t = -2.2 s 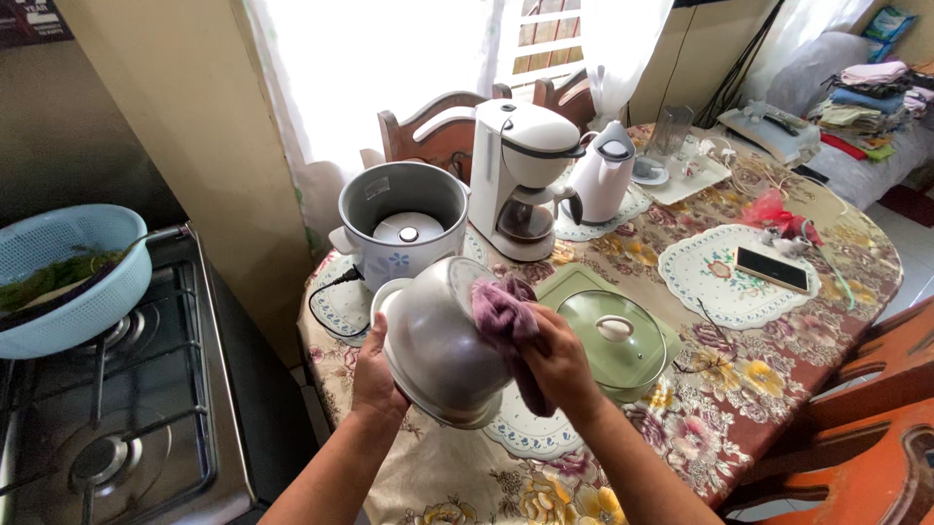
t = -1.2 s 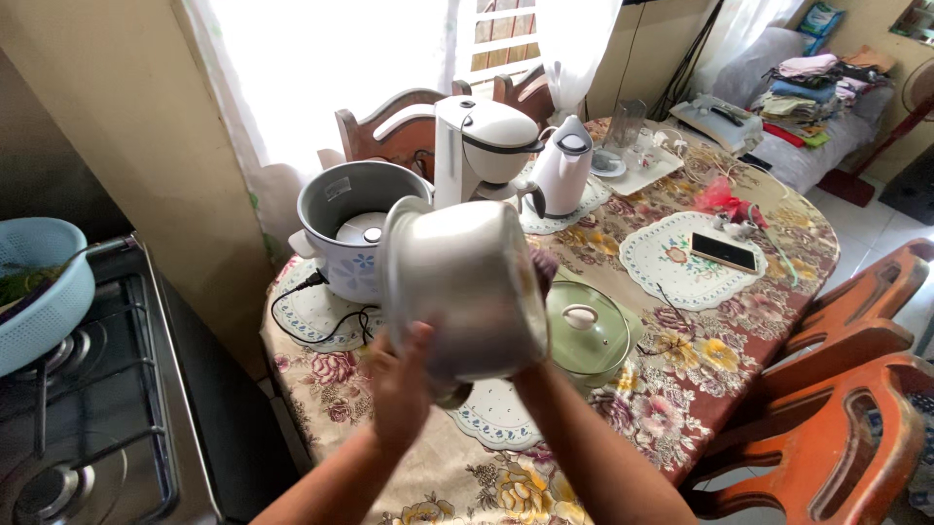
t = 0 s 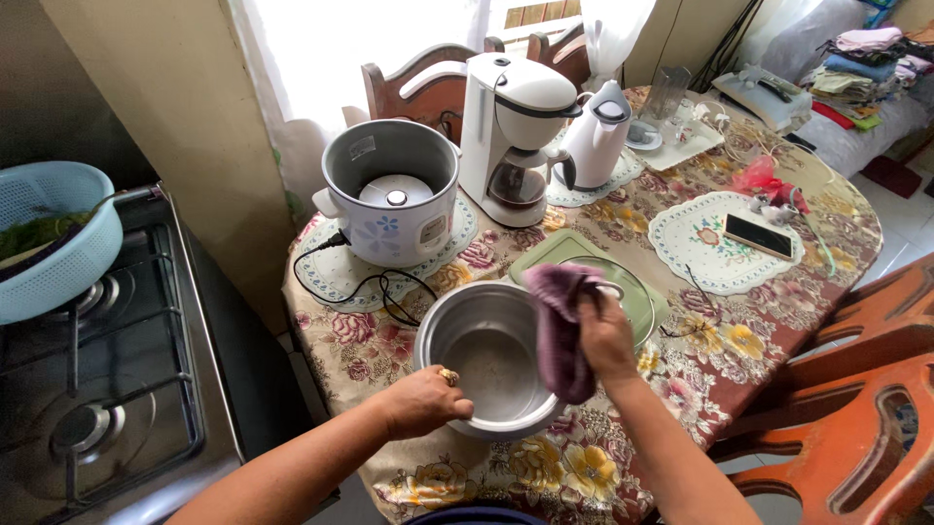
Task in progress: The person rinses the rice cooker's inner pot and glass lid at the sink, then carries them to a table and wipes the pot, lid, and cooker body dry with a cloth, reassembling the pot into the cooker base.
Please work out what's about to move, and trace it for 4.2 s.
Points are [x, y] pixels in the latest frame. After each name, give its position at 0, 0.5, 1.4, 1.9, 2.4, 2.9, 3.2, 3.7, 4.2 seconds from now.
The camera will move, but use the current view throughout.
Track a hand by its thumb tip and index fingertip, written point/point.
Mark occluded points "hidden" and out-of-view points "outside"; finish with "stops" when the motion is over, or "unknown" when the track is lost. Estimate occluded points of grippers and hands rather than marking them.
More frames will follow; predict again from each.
metal inner pot: [490, 360] [485, 357] [511, 362] [505, 347] [510, 346] stops
purple cloth: [560, 324] [528, 311] [501, 298] [468, 361] [495, 331] [487, 366] [491, 325] [496, 349] [546, 320]
left hand: [456, 409]/[458, 414] [422, 364]/[420, 325] [463, 351]/[466, 298] [462, 319]/[454, 291] [479, 301]/[470, 286] [498, 305]/[494, 281] [493, 291]/[489, 271] [494, 297]/[493, 280] [511, 292]/[507, 271]
right hand: [586, 296]/[577, 297] [538, 281]/[543, 283] [506, 285]/[522, 266] [467, 370]/[463, 348] [480, 337]/[497, 326] [470, 371]/[468, 354] [493, 329]/[489, 299] [500, 332]/[497, 322] [497, 337]/[491, 313]

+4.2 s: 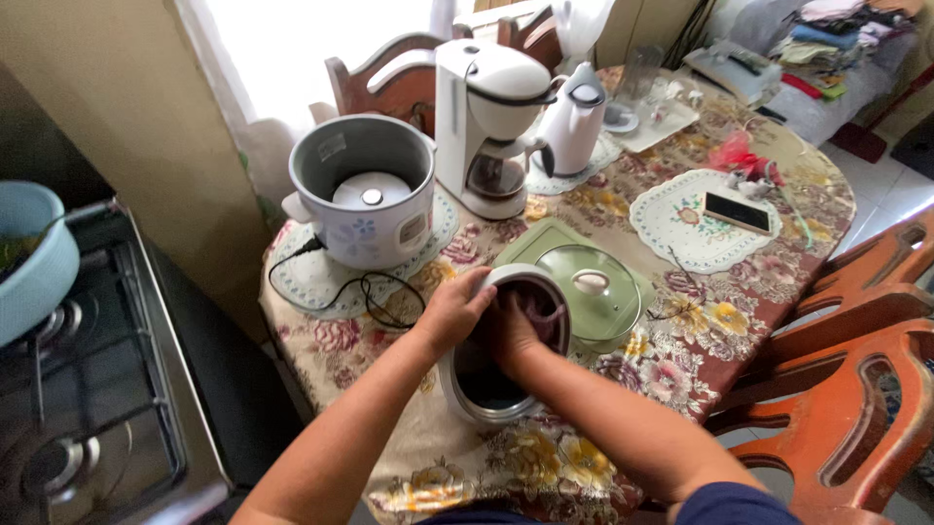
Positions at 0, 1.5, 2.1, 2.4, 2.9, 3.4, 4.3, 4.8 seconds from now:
metal inner pot: [504, 347] [465, 391] stops
purple cloth: [534, 312] [592, 258] [566, 241] [457, 261] [523, 271] [541, 266] [491, 246] [461, 264]
glass lid with white knob: [588, 292] [572, 276] [471, 280] [492, 331] [439, 235] [448, 220] [469, 281] [486, 287]
left hand: [496, 289]/[491, 267] [419, 312]/[404, 280] [424, 258]/[454, 254] [453, 276]/[461, 270] [345, 228]/[388, 216] [350, 240]/[415, 235] [399, 273]/[430, 255] [419, 275]/[449, 251]
right hand: [485, 333]/[478, 308] [586, 263]/[600, 237] [575, 239]/[577, 207] [456, 269]/[451, 230] [500, 264]/[495, 239] [528, 288]/[532, 261] [467, 277]/[478, 227] [447, 287]/[444, 248]

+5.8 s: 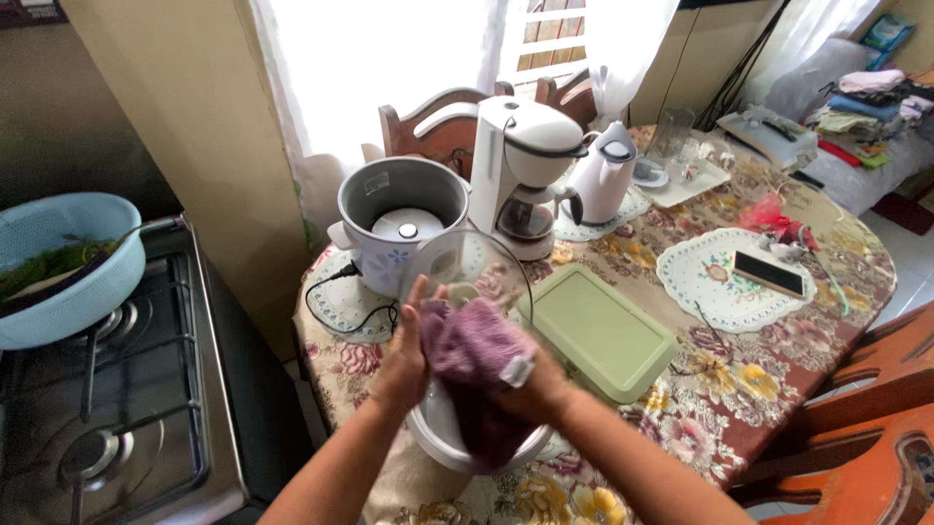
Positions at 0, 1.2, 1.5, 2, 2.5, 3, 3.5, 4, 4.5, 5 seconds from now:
purple cloth: [474, 365] [541, 321] [476, 314] [533, 322] [485, 339] [503, 350] [475, 316] [525, 312] [486, 404] [621, 330]
glass lid with white knob: [467, 299] [444, 321] [473, 343] [439, 314] [446, 305] [413, 303] [479, 363] [454, 337] [424, 287] [434, 296]
left hand: [402, 308]/[424, 278] [379, 297]/[411, 285] [441, 329]/[470, 328] [364, 304]/[396, 289] [403, 303]/[424, 289] [342, 293]/[377, 289] [456, 330]/[471, 329] [392, 307]/[423, 311] [351, 292]/[380, 281] [386, 272]/[416, 274]
right hand: [490, 361]/[467, 327] [516, 344]/[523, 309] [462, 317]/[458, 303] [535, 310]/[534, 289] [466, 353]/[472, 307] [493, 358]/[482, 339] [471, 328]/[455, 292] [515, 268]/[500, 263] [497, 334]/[486, 329] [617, 301]/[637, 302]

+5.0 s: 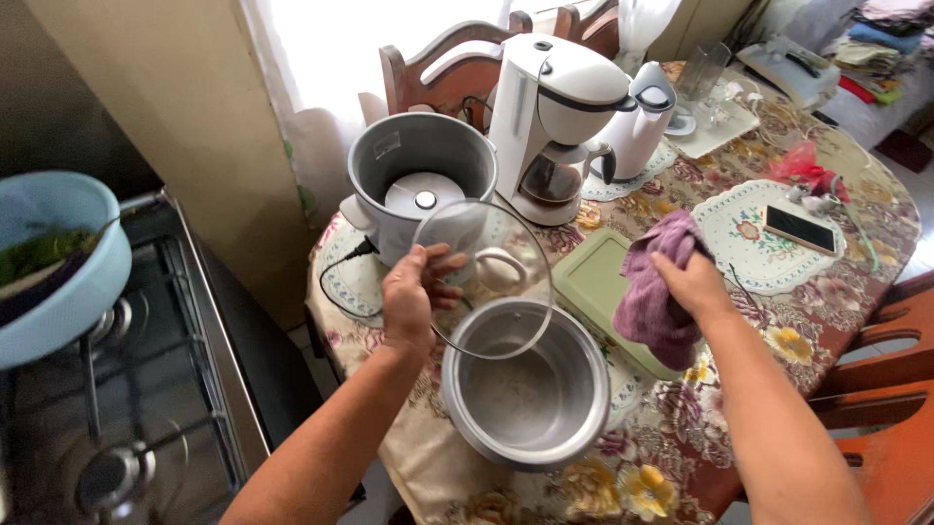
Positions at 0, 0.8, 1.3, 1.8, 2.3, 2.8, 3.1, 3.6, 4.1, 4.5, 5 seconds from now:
metal inner pot: [525, 384] [520, 371] [516, 355] [433, 257] [433, 258] [439, 252] [432, 244] [486, 253] [514, 244] [542, 263] [538, 177]
purple cloth: [660, 289] [640, 286] [640, 286] [640, 286] [640, 286] [635, 283] [612, 280] [553, 223] [477, 213] [616, 230] [481, 320]
glass lid with white knob: [482, 280] [566, 329] [680, 331] [638, 349] [542, 381] [536, 374] stops
left hand: [414, 251]/[446, 249] [482, 306]/[492, 284] [473, 392]/[472, 384] [341, 248]/[380, 248] [343, 250]/[384, 248] [357, 241]/[400, 242] [331, 225]/[390, 220] [416, 218]/[472, 239] [459, 210]/[509, 225] [535, 306]/[535, 289] [537, 289]/[523, 283]
right hand: [654, 259]/[671, 257] [591, 298]/[584, 296] [707, 323]/[701, 316] [657, 339]/[645, 333] [527, 371]/[534, 366] [607, 315]/[614, 290] [636, 270]/[641, 245] [575, 238]/[573, 184] [540, 301]/[524, 263] [636, 207]/[617, 173] [521, 304]/[492, 262]

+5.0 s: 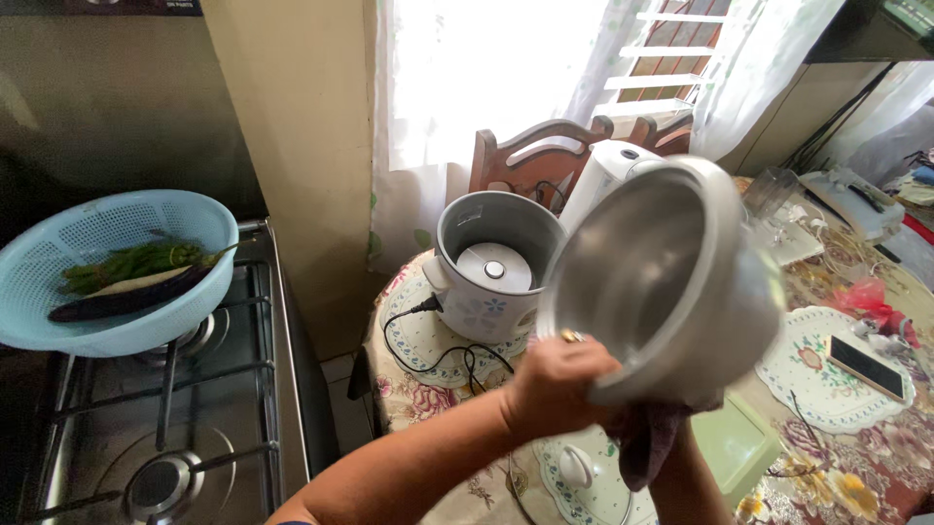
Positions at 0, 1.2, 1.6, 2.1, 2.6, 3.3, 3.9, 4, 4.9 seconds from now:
metal inner pot: [660, 284] [402, 174] [410, 181] [399, 173] [487, 198] [605, 231] [613, 255] [569, 226] [564, 292]
purple cloth: [654, 435] [574, 162] [548, 262] [482, 236] [619, 188] [660, 243] [744, 342] [693, 343] [695, 399]
left hand: [629, 390]/[615, 380] [407, 219]/[404, 225] [411, 225]/[405, 233] [400, 212]/[395, 215] [445, 213]/[445, 246] [588, 271]/[585, 283] [546, 301]/[552, 301] [505, 262]/[518, 263] [466, 245]/[507, 250]
right hand: [607, 400]/[577, 348] [543, 216]/[536, 217] [549, 283]/[541, 285] [468, 238]/[465, 237] [647, 182]/[647, 152] [577, 306]/[590, 261] [687, 289]/[676, 245] [650, 310]/[643, 263] [688, 310]/[666, 287]

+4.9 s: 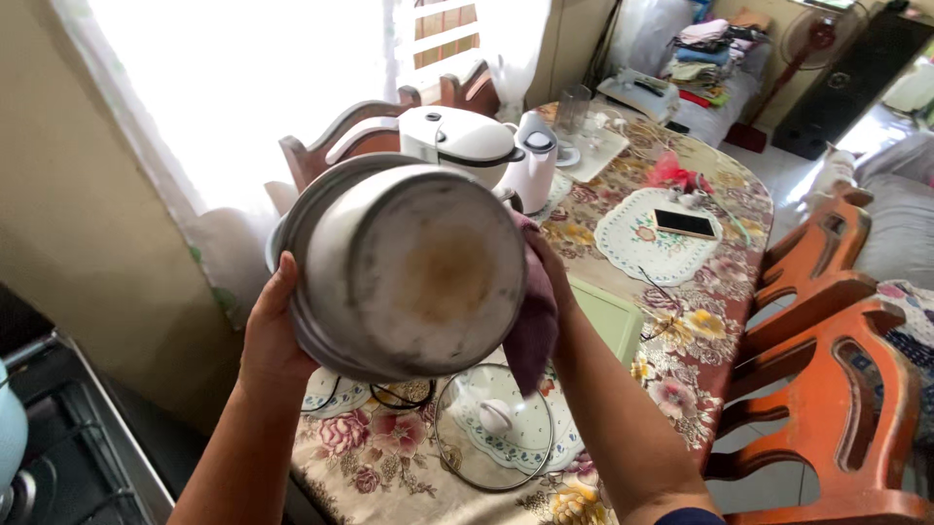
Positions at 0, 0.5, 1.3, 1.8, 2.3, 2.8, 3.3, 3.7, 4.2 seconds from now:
metal inner pot: [409, 267] [386, 219] [379, 235] [428, 311] [381, 269] [371, 263] [374, 273] [363, 250] [380, 267]
purple cloth: [533, 314] [474, 285] [415, 351] [396, 259] [430, 242] [439, 243] [399, 240] [447, 225] [390, 240]
left hand: [281, 264]/[331, 252] [276, 242]/[294, 217] [316, 262]/[301, 219] [369, 304]/[370, 244] [335, 297]/[341, 229] [326, 276]/[316, 243] [337, 281]/[340, 217] [309, 256]/[299, 234] [345, 277]/[316, 205]
right hand: [522, 238]/[501, 226] [455, 275]/[468, 245] [395, 353]/[391, 309] [385, 254]/[354, 222] [409, 232]/[402, 195] [441, 215]/[440, 172] [381, 239]/[370, 199] [452, 195]/[452, 154] [382, 235]/[366, 198]

